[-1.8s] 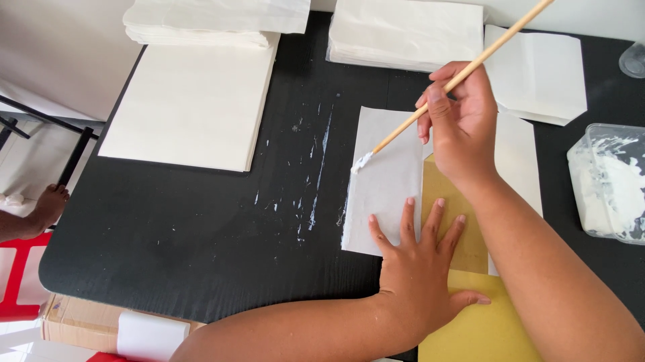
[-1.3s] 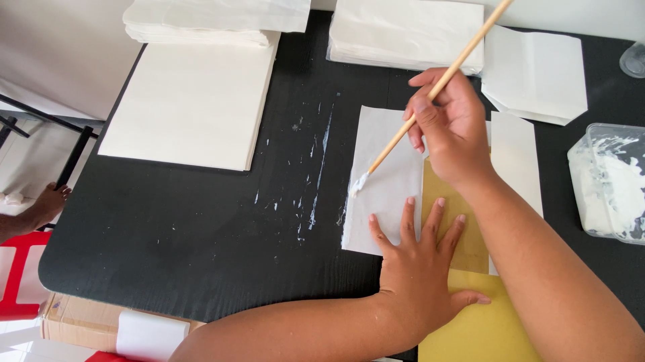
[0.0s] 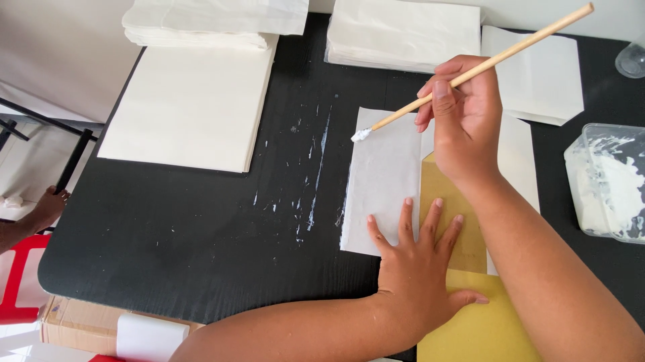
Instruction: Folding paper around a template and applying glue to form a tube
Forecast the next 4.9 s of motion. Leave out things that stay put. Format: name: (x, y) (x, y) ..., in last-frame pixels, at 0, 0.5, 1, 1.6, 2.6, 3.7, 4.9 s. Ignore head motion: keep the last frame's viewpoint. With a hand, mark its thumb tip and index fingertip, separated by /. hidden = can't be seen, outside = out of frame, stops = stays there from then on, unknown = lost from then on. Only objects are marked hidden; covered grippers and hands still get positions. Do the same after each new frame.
long wooden glue brush: (467, 76) (469, 71) (430, 66) (415, 46) (417, 44) outside outside
right hand: (442, 79)/(441, 74) (447, 67)/(456, 76) (425, 47)/(425, 55) (412, 34)/(408, 38) (417, 26)/(419, 32) outside outside

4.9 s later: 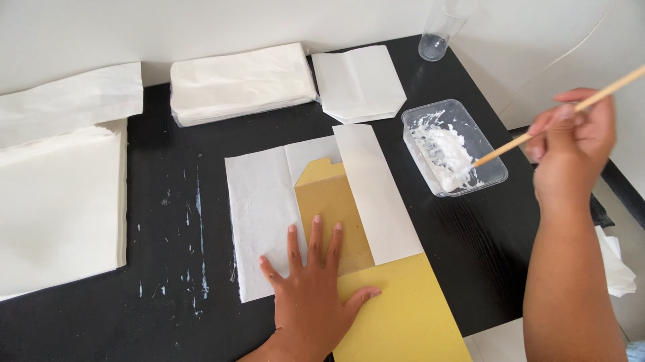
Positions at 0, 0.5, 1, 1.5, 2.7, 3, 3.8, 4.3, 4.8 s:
long wooden glue brush: (557, 121) (558, 120) (558, 119) (563, 113) (565, 114) (565, 114) (570, 111) (275, 102) (222, 110)
right hand: (566, 99)/(564, 104) (566, 100)/(563, 105) (571, 98)/(568, 103) (562, 99)/(561, 103) (566, 100)/(564, 102) (564, 100)/(569, 101) (609, 123)/(599, 130) (268, 80)/(278, 81) (209, 101)/(216, 103)

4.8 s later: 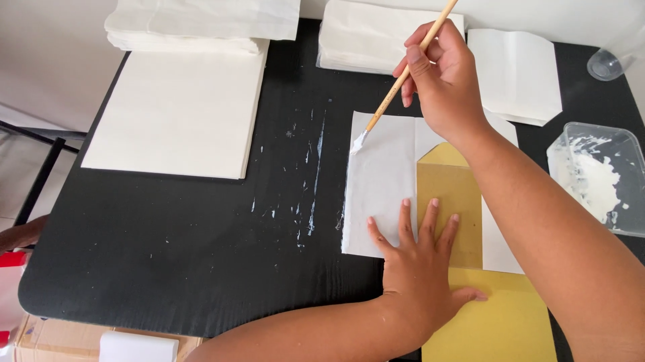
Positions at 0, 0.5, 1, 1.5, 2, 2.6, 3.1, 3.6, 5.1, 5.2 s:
long wooden glue brush: (415, 58) (417, 54) (418, 58) (416, 58) (423, 42) (416, 43) (409, 44) (426, 28) stops
right hand: (410, 45)/(410, 49) (415, 39)/(416, 45) (412, 42)/(414, 47) (411, 42)/(412, 48) (419, 27)/(420, 36) (410, 27)/(413, 33) (404, 31)/(408, 37) (415, 22)/(416, 28) (417, 15)/(428, 29) (420, 17)/(429, 31)

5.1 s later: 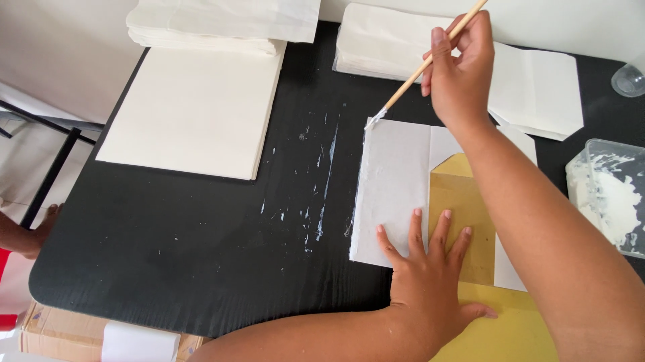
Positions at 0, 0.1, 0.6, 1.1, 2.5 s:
long wooden glue brush: (445, 43) (450, 40) (435, 57) (451, 45) (411, 67)
right hand: (442, 22)/(451, 37) (445, 25)/(453, 39) (427, 41)/(438, 53) (454, 20)/(463, 33) (402, 58)/(410, 70)

